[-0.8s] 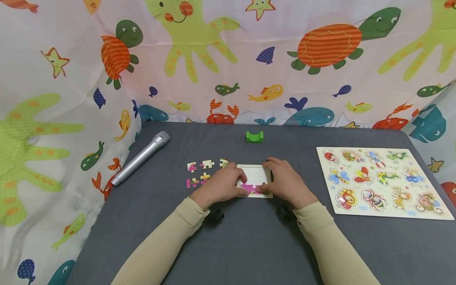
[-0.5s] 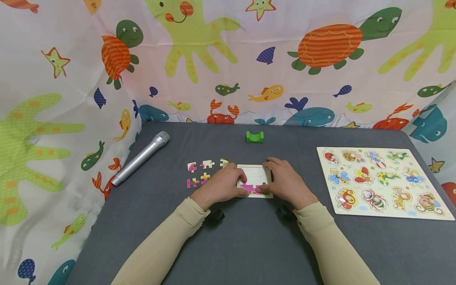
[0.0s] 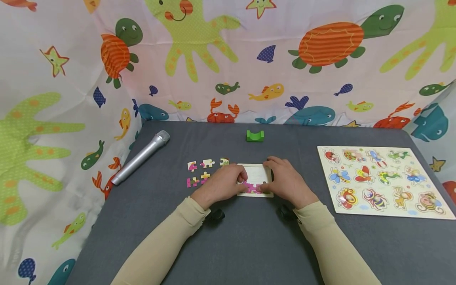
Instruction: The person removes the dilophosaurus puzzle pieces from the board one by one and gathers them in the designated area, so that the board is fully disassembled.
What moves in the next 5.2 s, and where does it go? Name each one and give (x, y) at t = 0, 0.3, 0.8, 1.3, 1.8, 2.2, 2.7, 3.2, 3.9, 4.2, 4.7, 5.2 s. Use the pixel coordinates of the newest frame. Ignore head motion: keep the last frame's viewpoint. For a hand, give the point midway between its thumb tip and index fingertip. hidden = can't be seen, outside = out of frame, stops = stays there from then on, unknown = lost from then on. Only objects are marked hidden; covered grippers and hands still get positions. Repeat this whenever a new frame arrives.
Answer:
pink and green corner puzzle piece: (243, 187) (242, 189) (242, 187) (195, 197) (190, 199) stops
left hand: (248, 184) (248, 181) (243, 179) (199, 188) (192, 192) (194, 187) (246, 184) (254, 187) (255, 188) (255, 188) (256, 185) (253, 183)

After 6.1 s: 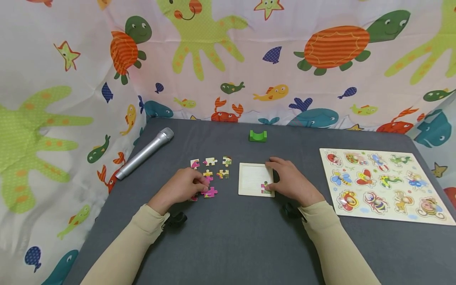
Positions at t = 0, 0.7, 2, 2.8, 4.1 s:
green corner puzzle piece with pink patch: (265, 188) (265, 188) (267, 188) (266, 186) (235, 186)
left hand: (210, 188) (209, 189) (269, 186) (268, 186) (237, 179)

